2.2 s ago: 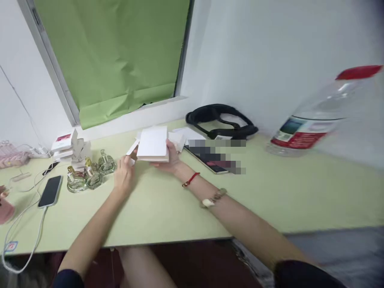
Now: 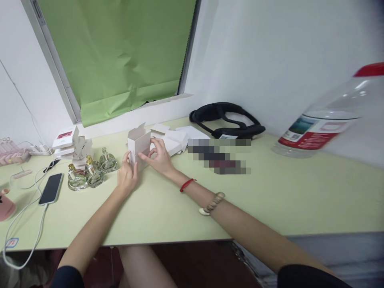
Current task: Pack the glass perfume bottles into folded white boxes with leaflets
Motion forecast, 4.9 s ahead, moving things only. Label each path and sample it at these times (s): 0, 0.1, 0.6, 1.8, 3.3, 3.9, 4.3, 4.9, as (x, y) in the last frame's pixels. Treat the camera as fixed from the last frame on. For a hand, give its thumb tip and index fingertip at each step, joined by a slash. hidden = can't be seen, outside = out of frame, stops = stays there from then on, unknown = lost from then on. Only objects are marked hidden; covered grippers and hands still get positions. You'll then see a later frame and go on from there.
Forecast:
white folding perfume box: (139, 146) (138, 145) (138, 156) (137, 156) hidden (144, 149) (135, 153) (128, 157)
left hand: (136, 163)/(128, 152) (135, 162)/(127, 151) (131, 160)/(127, 151) (133, 161)/(128, 151) (145, 175)/(145, 171) (134, 168)/(130, 157) (138, 171)/(137, 167) (130, 157)/(124, 154)

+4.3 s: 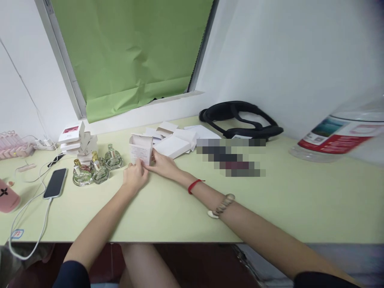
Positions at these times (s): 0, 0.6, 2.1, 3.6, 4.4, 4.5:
white folding perfume box: (141, 150) (134, 154) stops
left hand: (144, 168)/(142, 164) (137, 154)/(130, 151) (134, 150)/(138, 156) (145, 163)/(134, 159) (158, 176)/(159, 172) (158, 177)/(160, 175)
right hand: (142, 164)/(145, 155) (142, 169)/(136, 151) (137, 169)/(135, 146) (143, 166)/(141, 154) (144, 158)/(138, 150) (142, 160)/(135, 152)

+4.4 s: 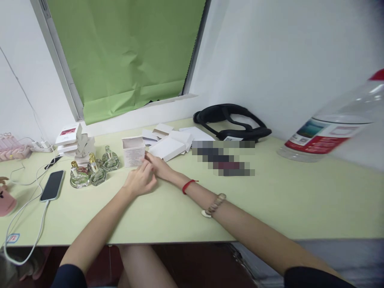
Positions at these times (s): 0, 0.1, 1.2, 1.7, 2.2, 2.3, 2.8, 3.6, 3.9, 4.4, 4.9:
left hand: (154, 177)/(155, 173) (155, 179)/(156, 176) (153, 179)/(153, 178) (149, 178)/(150, 176) (148, 178)/(148, 177) (148, 179)/(148, 177) (90, 195)/(90, 192) (85, 182)/(76, 172) (80, 192)/(73, 178) (78, 196)/(74, 177) (75, 196)/(80, 189)
right hand: (141, 160)/(135, 152) (139, 162)/(133, 154) (138, 169)/(135, 163) (142, 171)/(134, 162) (139, 170)/(133, 162) (139, 170)/(134, 162) (137, 169)/(135, 164) (142, 172)/(141, 165) (149, 179)/(146, 169) (156, 185)/(152, 179) (153, 184)/(149, 179)

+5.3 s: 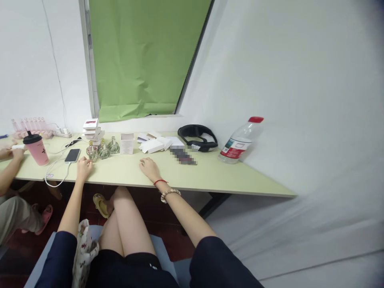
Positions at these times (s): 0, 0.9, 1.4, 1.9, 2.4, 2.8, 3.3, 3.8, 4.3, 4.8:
round glass perfume bottle: (92, 152) (92, 154) (88, 153) (89, 153) (92, 158) (107, 163) (134, 154) stops
left hand: (90, 163)/(93, 164) (95, 164)/(95, 161) (89, 160)/(85, 156) (90, 160)/(85, 155) (96, 163)/(92, 162) (110, 169)/(106, 166) (132, 163)/(128, 158) (123, 151)/(125, 138) (125, 147)/(125, 137) (121, 148)/(122, 138)
right hand: (142, 164)/(140, 162) (142, 163)/(140, 161) (142, 162)/(140, 161) (142, 162)/(141, 161) (143, 163)/(141, 161) (139, 160)/(136, 158) (132, 157)/(134, 151) (130, 157)/(134, 151) (129, 160)/(134, 150) (129, 161)/(134, 149)

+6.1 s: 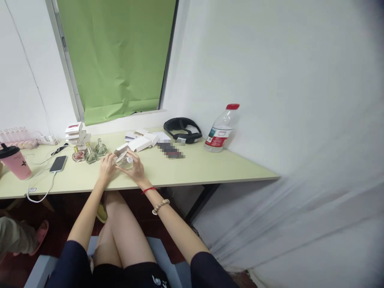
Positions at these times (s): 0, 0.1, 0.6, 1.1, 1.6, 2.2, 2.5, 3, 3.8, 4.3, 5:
left hand: (116, 161)/(115, 156) (118, 163)/(117, 158) (120, 164)/(119, 158) (118, 163)/(116, 156) (113, 159)/(110, 152) (114, 159)/(110, 152) (116, 160)/(111, 150) (114, 159)/(105, 148) (116, 160)/(113, 150) (114, 158)/(111, 152) (114, 160)/(114, 154)
right hand: (117, 166)/(124, 155) (118, 165)/(126, 153) (122, 158)/(135, 146) (120, 159)/(127, 150) (119, 162)/(116, 154) (120, 162)/(118, 153) (123, 160)/(121, 153) (126, 157)/(124, 148) (127, 155)/(126, 146) (122, 157)/(120, 150) (124, 159)/(128, 147)

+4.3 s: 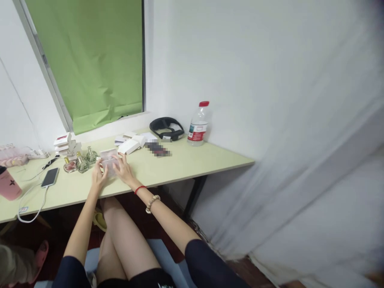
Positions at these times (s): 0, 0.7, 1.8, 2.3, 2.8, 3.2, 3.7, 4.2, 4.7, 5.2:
right hand: (114, 164)/(111, 157) (116, 166)/(119, 154) (114, 167)/(118, 157) (113, 169)/(118, 154) (114, 167)/(118, 153) (118, 164)/(119, 154) (118, 165)/(118, 155) (118, 164)/(118, 156) (119, 164)/(117, 157) (122, 161)/(121, 161)

